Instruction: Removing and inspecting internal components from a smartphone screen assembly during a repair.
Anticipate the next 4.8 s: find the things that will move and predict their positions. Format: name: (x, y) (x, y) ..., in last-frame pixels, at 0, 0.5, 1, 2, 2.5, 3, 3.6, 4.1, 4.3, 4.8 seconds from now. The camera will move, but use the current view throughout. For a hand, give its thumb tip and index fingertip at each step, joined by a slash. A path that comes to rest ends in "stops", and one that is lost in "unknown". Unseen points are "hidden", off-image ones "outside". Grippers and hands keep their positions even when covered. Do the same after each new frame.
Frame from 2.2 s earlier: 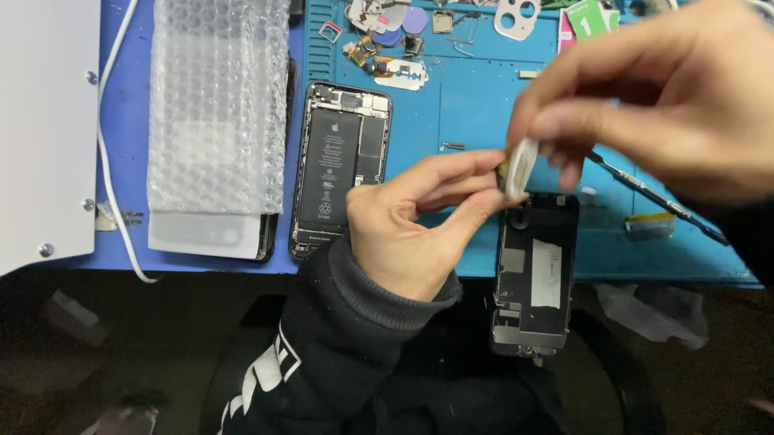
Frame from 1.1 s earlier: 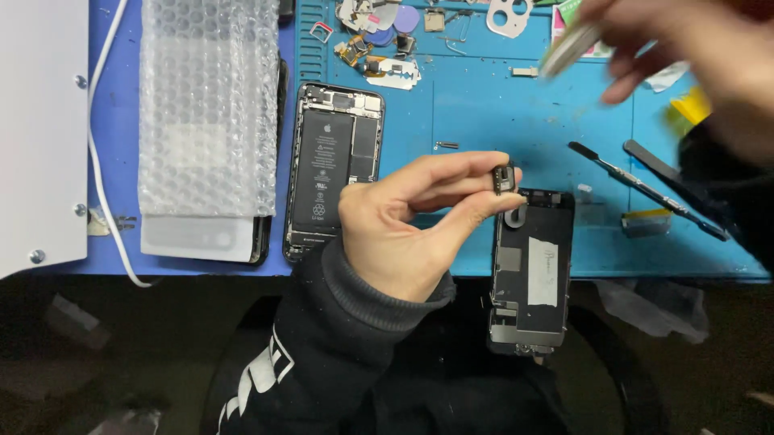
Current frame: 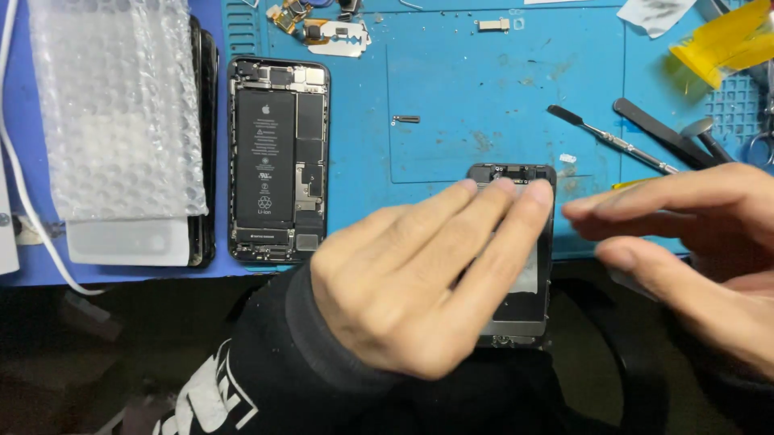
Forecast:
small black earpiece speaker: hidden hidden (577, 220) (540, 223) (524, 184) hidden hidden hidden hidden hidden
left hand: (497, 224)/(533, 174) (525, 279)/(596, 233) (439, 198)/(463, 154) (473, 192)/(493, 172) (464, 186)/(482, 164) (456, 191)/(470, 173) (462, 192)/(474, 170) (457, 191)/(474, 167) (453, 194)/(469, 170) (450, 195)/(463, 174)
right hand: (627, 240)/(622, 200) (552, 258)/(557, 207) (579, 247)/(591, 208) (545, 237)/(555, 214) (532, 203)/(536, 176) (518, 197)/(515, 173) (517, 196)/(508, 173) (514, 196)/(500, 170) (517, 198)/(499, 173) (519, 206)/(495, 172)

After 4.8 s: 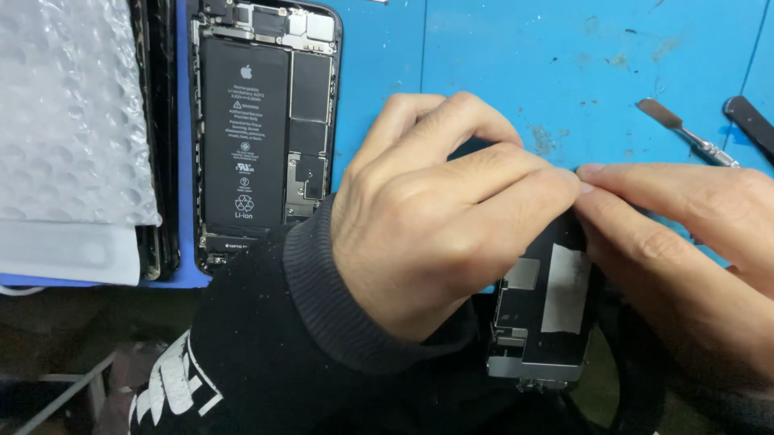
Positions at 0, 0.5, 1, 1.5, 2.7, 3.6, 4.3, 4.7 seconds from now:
left hand: (520, 220)/(544, 195) (517, 220)/(540, 199) (518, 224)/(540, 200) (528, 202)/(593, 134) (551, 225)/(572, 184) (543, 255)/(548, 206) (556, 258)/(550, 207) (551, 261)/(541, 214)
right hand: (590, 227)/(574, 185) (601, 246)/(569, 195) (608, 241)/(577, 197) (609, 256)/(578, 205) (634, 256)/(591, 213) (631, 263)/(588, 232) (629, 234)/(594, 209) (637, 230)/(597, 204)

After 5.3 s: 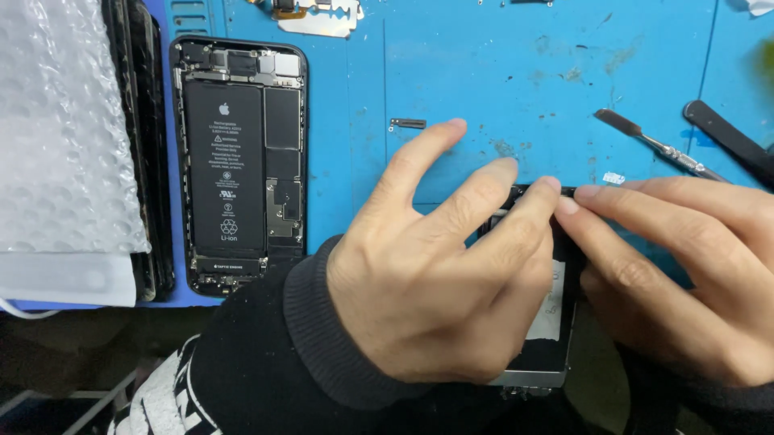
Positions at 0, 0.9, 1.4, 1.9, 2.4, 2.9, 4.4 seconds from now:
small black earpiece speaker: hidden hidden hidden (546, 190) (554, 190) (561, 190) hidden
left hand: (522, 267)/(534, 218) (516, 203)/(522, 204) (520, 199)/(522, 194) (509, 220)/(525, 195) (488, 239)/(500, 209) (492, 252)/(511, 198) (509, 271)/(512, 213)
right hand: (602, 235)/(564, 205) (607, 233)/(557, 211) (614, 228)/(555, 203) (640, 203)/(557, 201) (627, 220)/(563, 193) (636, 231)/(567, 194) (620, 4)/outside

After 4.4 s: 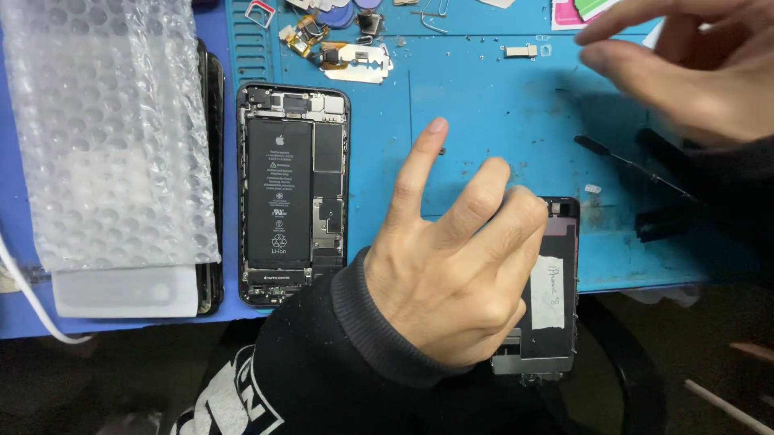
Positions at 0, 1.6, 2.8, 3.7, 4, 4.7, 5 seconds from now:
small silver metal bracket: (520, 52) hidden (592, 214) (582, 223) (570, 211) (544, 205) (548, 206)
left hand: (518, 277)/(517, 227) (512, 261)/(526, 214) (504, 273)/(541, 212) (503, 259)/(531, 209) (503, 253)/(529, 207) (512, 236)/(527, 205) (515, 242)/(526, 210)

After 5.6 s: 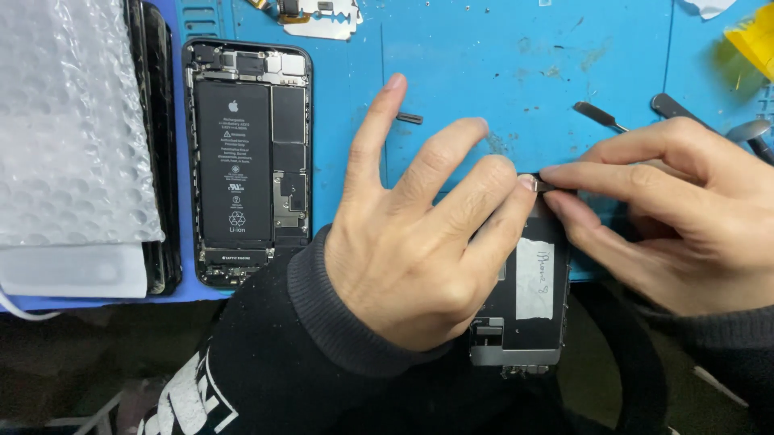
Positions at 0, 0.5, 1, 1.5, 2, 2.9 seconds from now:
small silver metal bracket: (541, 185) (534, 186) (520, 186) (515, 187) (524, 191) (546, 201)
left hand: (497, 225)/(520, 179) (501, 231)/(515, 187) (484, 239)/(491, 203) (500, 236)/(506, 201) (498, 238)/(501, 207) (496, 332)/(518, 204)
right hand: (561, 199)/(560, 165) (548, 197)/(552, 164) (548, 200)/(550, 170) (550, 206)/(545, 177) (554, 233)/(540, 192) (632, 305)/(629, 246)

